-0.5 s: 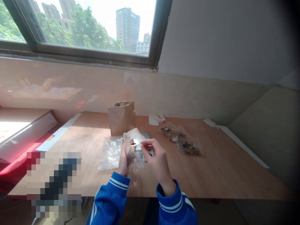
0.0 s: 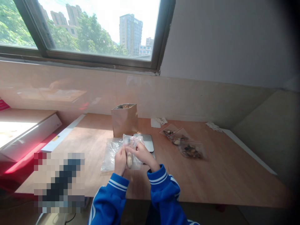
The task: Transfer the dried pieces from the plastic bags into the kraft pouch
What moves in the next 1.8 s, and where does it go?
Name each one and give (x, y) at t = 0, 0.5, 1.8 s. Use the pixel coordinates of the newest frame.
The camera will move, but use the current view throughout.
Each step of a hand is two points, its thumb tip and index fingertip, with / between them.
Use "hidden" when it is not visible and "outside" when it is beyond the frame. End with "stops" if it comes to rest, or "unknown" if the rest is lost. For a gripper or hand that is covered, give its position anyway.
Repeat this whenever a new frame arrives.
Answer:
clear plastic bag with dried pieces: (132, 152) hidden (115, 152)
brown dried pieces: (135, 138) (135, 130) hidden
right hand: (127, 147)/(127, 145) (131, 131)/(131, 126) (124, 117)/(125, 118)

